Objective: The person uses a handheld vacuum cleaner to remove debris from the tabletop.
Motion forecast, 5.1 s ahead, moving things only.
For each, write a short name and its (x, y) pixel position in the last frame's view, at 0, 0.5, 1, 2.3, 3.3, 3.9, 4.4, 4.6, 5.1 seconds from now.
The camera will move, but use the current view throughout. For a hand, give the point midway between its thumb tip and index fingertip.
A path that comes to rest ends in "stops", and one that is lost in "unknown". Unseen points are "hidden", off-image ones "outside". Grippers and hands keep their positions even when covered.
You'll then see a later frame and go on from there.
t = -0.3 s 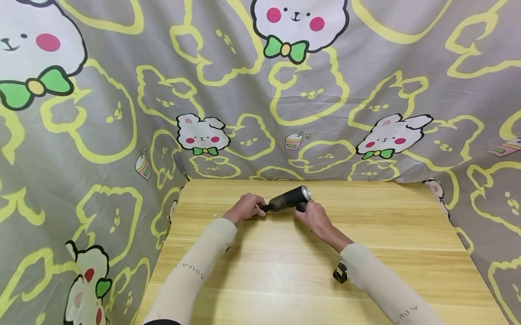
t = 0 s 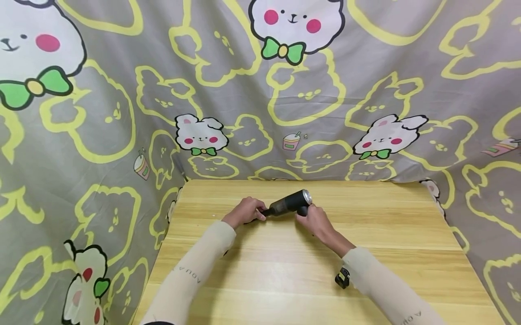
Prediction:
black handheld vacuum cleaner: (291, 203) (289, 204) (286, 205) (286, 221) (282, 223) (282, 220) (275, 218) (272, 218) (264, 221)
left hand: (267, 216) (265, 216) (262, 217) (260, 232) (256, 228) (255, 222) (249, 222) (245, 223) (237, 228)
right hand: (302, 216) (301, 217) (298, 218) (297, 236) (292, 238) (291, 234) (284, 233) (282, 233) (274, 236)

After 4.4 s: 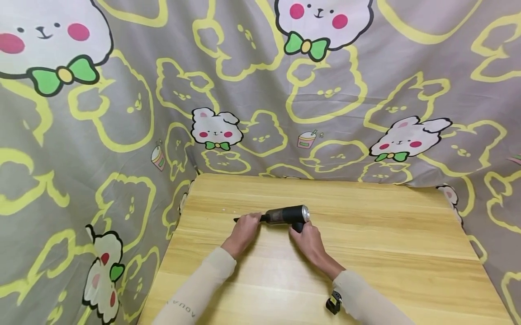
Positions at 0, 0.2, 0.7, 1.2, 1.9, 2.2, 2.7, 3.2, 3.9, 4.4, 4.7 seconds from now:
black handheld vacuum cleaner: (287, 216) (284, 216) (276, 218) (274, 221) (285, 220) (292, 217) (295, 213) (292, 211) (292, 205) (284, 206) (281, 206)
left hand: (260, 219) (257, 220) (248, 224) (247, 227) (258, 224) (266, 220) (267, 215) (266, 212) (265, 208) (257, 209) (255, 210)
right hand: (296, 231) (293, 231) (285, 234) (284, 236) (294, 235) (300, 234) (302, 230) (299, 226) (298, 221) (291, 221) (288, 221)

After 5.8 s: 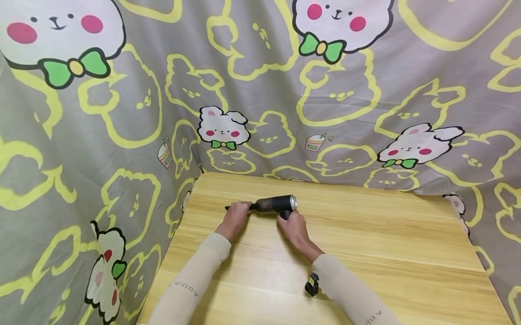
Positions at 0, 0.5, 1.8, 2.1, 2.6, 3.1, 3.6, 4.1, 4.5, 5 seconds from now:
black handheld vacuum cleaner: (275, 204) (269, 205) (259, 212) (263, 212) (273, 208) (294, 209) (314, 215) (326, 217) (331, 219) (333, 218)
left hand: (251, 211) (244, 214) (233, 219) (237, 217) (246, 213) (264, 210) (284, 210) (296, 211) (301, 214) (303, 215)
right hand: (283, 219) (276, 219) (267, 226) (272, 226) (282, 225) (301, 228) (322, 236) (335, 239) (342, 240) (344, 240)

